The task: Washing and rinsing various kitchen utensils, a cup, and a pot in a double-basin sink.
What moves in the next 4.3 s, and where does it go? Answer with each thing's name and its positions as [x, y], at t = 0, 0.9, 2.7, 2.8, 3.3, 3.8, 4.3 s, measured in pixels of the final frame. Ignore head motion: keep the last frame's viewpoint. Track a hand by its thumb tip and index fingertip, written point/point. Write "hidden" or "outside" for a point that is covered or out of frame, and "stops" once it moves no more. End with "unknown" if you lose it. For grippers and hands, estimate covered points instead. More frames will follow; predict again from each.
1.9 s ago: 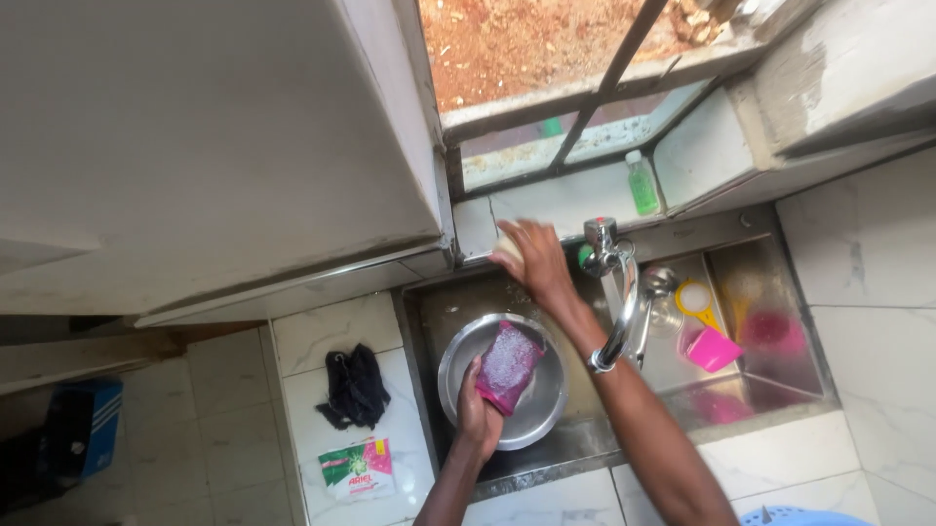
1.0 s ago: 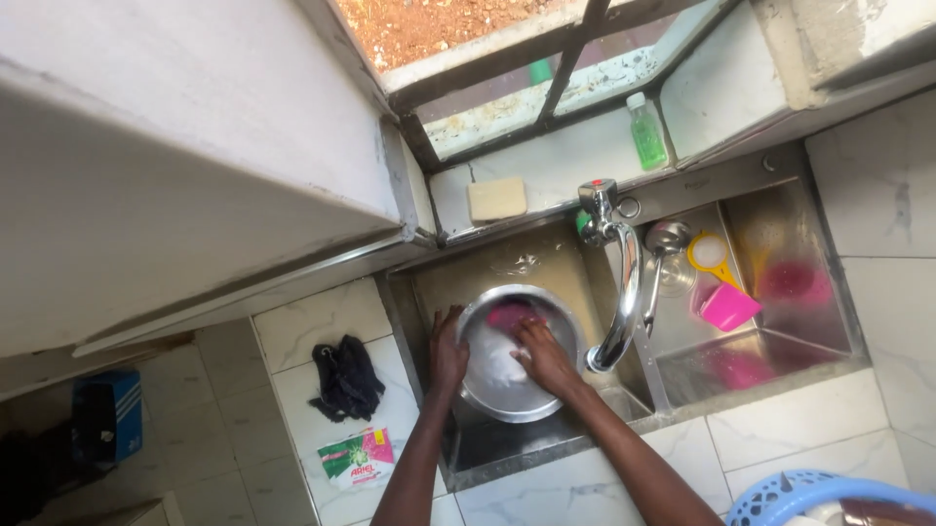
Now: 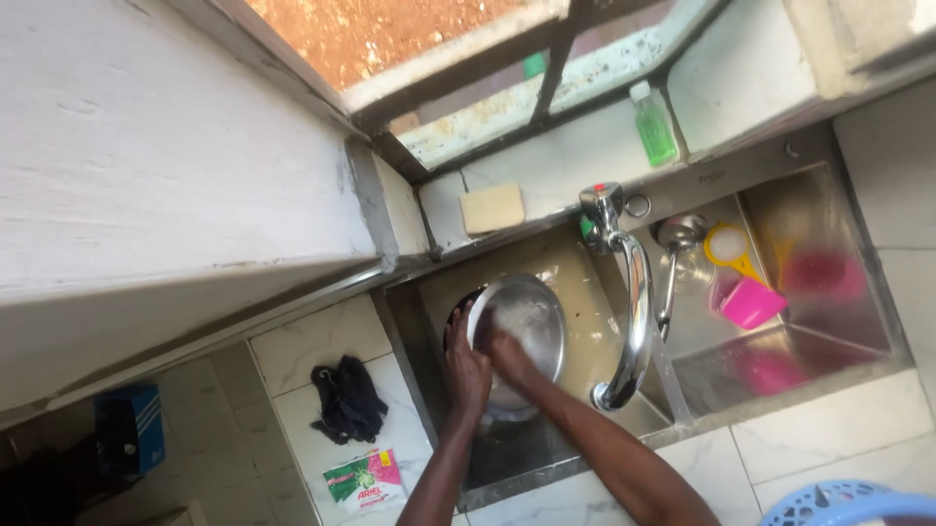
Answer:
metal pot with black outside: [509, 342] [504, 338] [500, 332] [507, 333] [499, 333] [505, 317] [516, 340]
pink scrubbing cloth: [490, 330] hidden [516, 334] [514, 337] [508, 354] [500, 374] [498, 392]
left hand: [466, 352]/[468, 302] [477, 351]/[487, 306] [490, 340]/[492, 290] [487, 337]/[489, 287] [486, 331]/[493, 283] [485, 305]/[495, 269] [478, 343]/[476, 302]
right hand: [482, 339]/[480, 324] [472, 373]/[473, 369] [520, 363]/[508, 342] [495, 386]/[483, 372] [504, 316]/[496, 300] [505, 415]/[498, 374] [491, 395]/[491, 391]

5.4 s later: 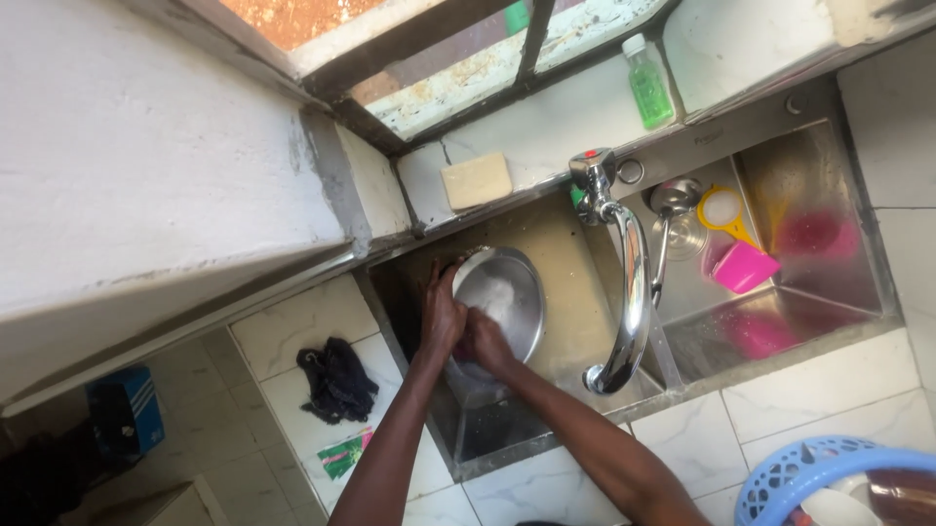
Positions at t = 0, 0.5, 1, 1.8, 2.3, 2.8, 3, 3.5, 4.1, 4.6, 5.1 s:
metal pot with black outside: [494, 311] [489, 316] [492, 320] [486, 339] [491, 334] [495, 342] [496, 341] [492, 339] [501, 326] [503, 346] [515, 344]
pink scrubbing cloth: [464, 351] hidden hidden hidden [479, 366] [488, 335] [492, 322] [503, 287] [488, 353] [505, 273] hidden
left hand: [458, 306]/[466, 266] [451, 300]/[459, 264] [457, 310]/[465, 272] [456, 316]/[457, 282] [456, 328]/[461, 285] [462, 327]/[466, 290] [471, 326]/[474, 287] [482, 318]/[487, 278] [486, 289]/[501, 274] [487, 304]/[489, 283] [485, 317]/[481, 288]
right hand: [470, 322]/[457, 320] [448, 304]/[443, 305] [455, 343]/[461, 355] [459, 318]/[467, 325] [476, 356]/[473, 353] [483, 342]/[482, 343] [469, 329]/[455, 341] [500, 314]/[489, 301] [489, 350]/[485, 344] [504, 274]/[498, 279] [542, 312]/[545, 305]

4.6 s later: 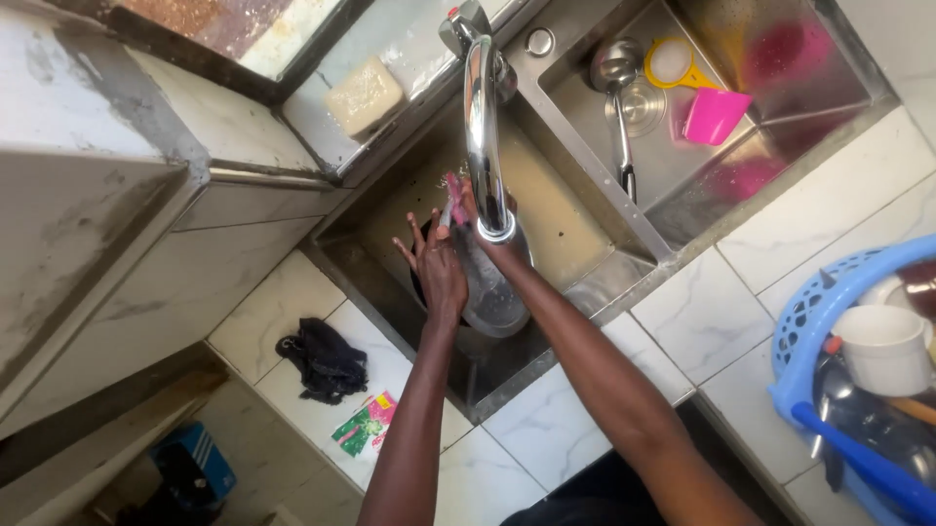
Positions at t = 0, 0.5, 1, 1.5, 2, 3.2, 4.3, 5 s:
metal pot with black outside: [475, 275] [489, 270] [479, 267] [477, 269] [470, 278] [486, 256] [518, 261] [456, 310]
pink scrubbing cloth: [456, 202] hidden hidden hidden [453, 277] [509, 299] [480, 306] [496, 329]
left hand: [442, 235]/[442, 216] [448, 252]/[435, 223] [444, 257]/[435, 219] [429, 268]/[434, 215] [416, 277]/[418, 226] [431, 263]/[429, 211] [453, 277]/[443, 216] [484, 314]/[475, 267]
right hand: [454, 202]/[454, 211] [519, 236]/[521, 229] [454, 307]/[448, 321] [453, 292]/[447, 287] [460, 275]/[451, 272] [507, 315]/[504, 305] [457, 310]/[466, 283] [455, 323]/[485, 348]

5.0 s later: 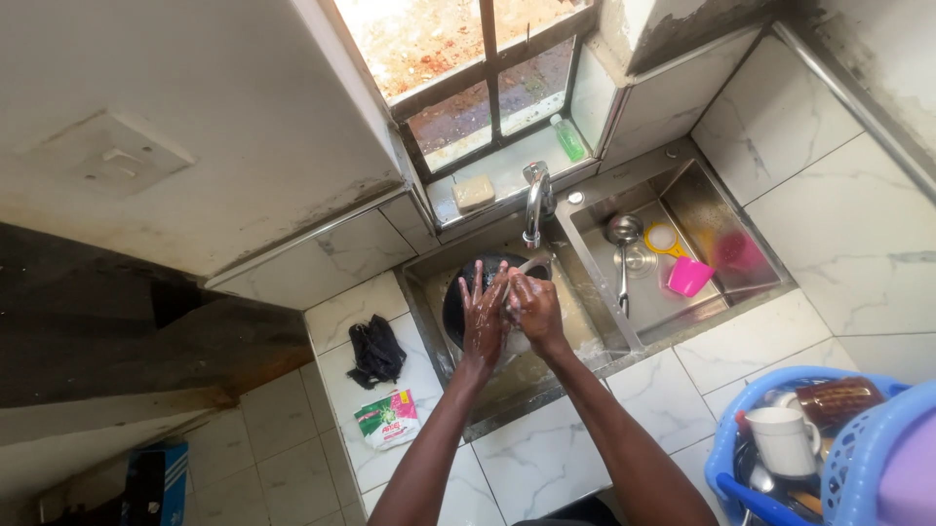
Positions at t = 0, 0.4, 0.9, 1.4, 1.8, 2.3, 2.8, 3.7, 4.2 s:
metal pot with black outside: [493, 300] [486, 285] [492, 295] [483, 326] [493, 356] [486, 350] [484, 347] [491, 351] [457, 328]
pink scrubbing cloth: [516, 301] [537, 315] [558, 329] [579, 287] [578, 192] [564, 267] [622, 259] [496, 157] [496, 157]
left hand: [508, 311]/[513, 274] [506, 312]/[523, 292] [513, 331]/[530, 310] [436, 341]/[419, 300] [444, 370]/[421, 351] [439, 375]/[419, 342] [438, 370]/[419, 337] [445, 369]/[425, 340] [415, 336]/[395, 327]
right hand: [500, 274]/[508, 303] [559, 298]/[554, 322] [549, 318]/[550, 325] [578, 270]/[582, 267] [583, 181]/[587, 179] [573, 258]/[569, 261] [637, 257]/[635, 254] [504, 212]/[502, 204] [498, 317]/[504, 314]

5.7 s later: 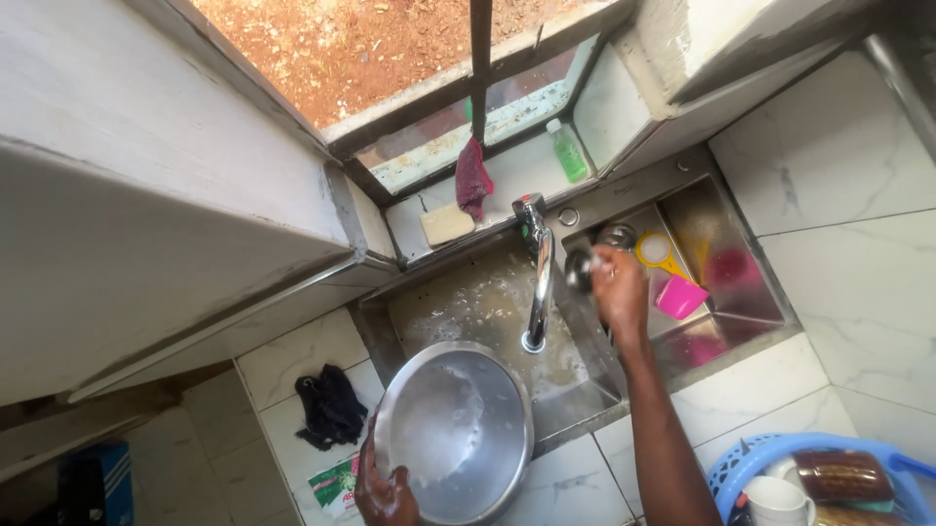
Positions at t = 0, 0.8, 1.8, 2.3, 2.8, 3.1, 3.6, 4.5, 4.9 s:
metal pot with black outside: [453, 434] [466, 442] [422, 469] [442, 440] [515, 381] [535, 372] [516, 353] [488, 358] [466, 368]
round metal sink plug: [582, 269] [565, 233] stops
left hand: [402, 480]/[374, 422] [412, 478]/[387, 427] outside/[332, 487] [393, 477]/[364, 434] [462, 403]/[458, 339] [485, 365]/[492, 307] [526, 344]/[530, 298] [493, 366]/[497, 314] [498, 370]/[497, 334]
right hand: [599, 274]/[592, 257] [571, 238]/[582, 230] [459, 357]/[460, 349] [514, 323]/[510, 316] [509, 223]/[505, 210] [524, 206]/[498, 205] [533, 189]/[508, 191] [570, 261]/[557, 275] [497, 315]/[506, 345]

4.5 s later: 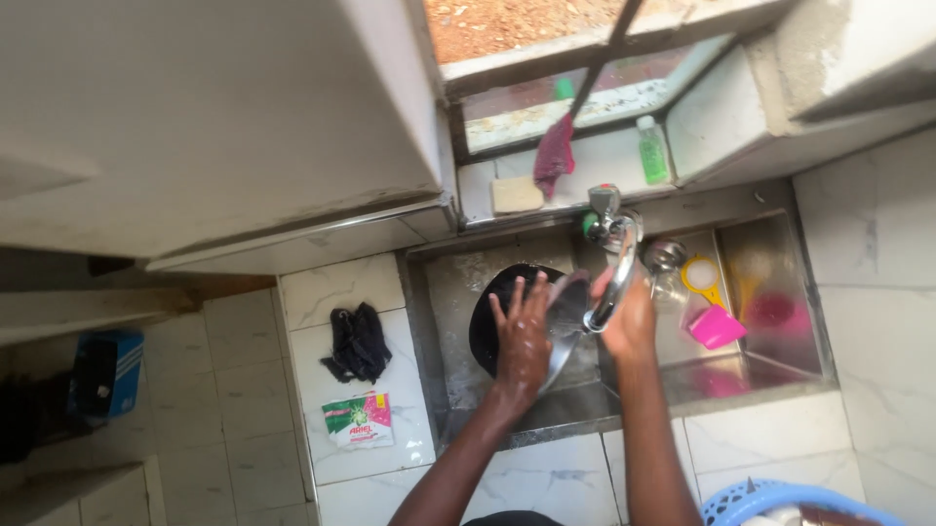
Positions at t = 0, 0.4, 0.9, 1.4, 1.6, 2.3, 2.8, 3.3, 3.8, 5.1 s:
metal pot with black outside: [529, 327] [503, 333] [533, 326] [527, 319] [523, 323] [512, 307] [508, 322] [514, 317] [510, 331] [514, 306]
left hand: [533, 336]/[549, 287] [534, 342]/[543, 307] [566, 338]/[569, 309] [519, 316]/[537, 275] [508, 315]/[532, 269] [496, 294]/[503, 256] [518, 308]/[534, 264] [504, 289]/[503, 263] [523, 286]/[524, 266] [497, 282]/[498, 255]
right hand: [634, 254]/[616, 265] [555, 287]/[559, 316] [577, 296]/[567, 310] [552, 304]/[543, 325] [528, 300]/[532, 296] [508, 370]/[496, 364] [506, 319]/[516, 307] [507, 370]/[513, 358] [503, 331]/[491, 334] [500, 318]/[488, 325]

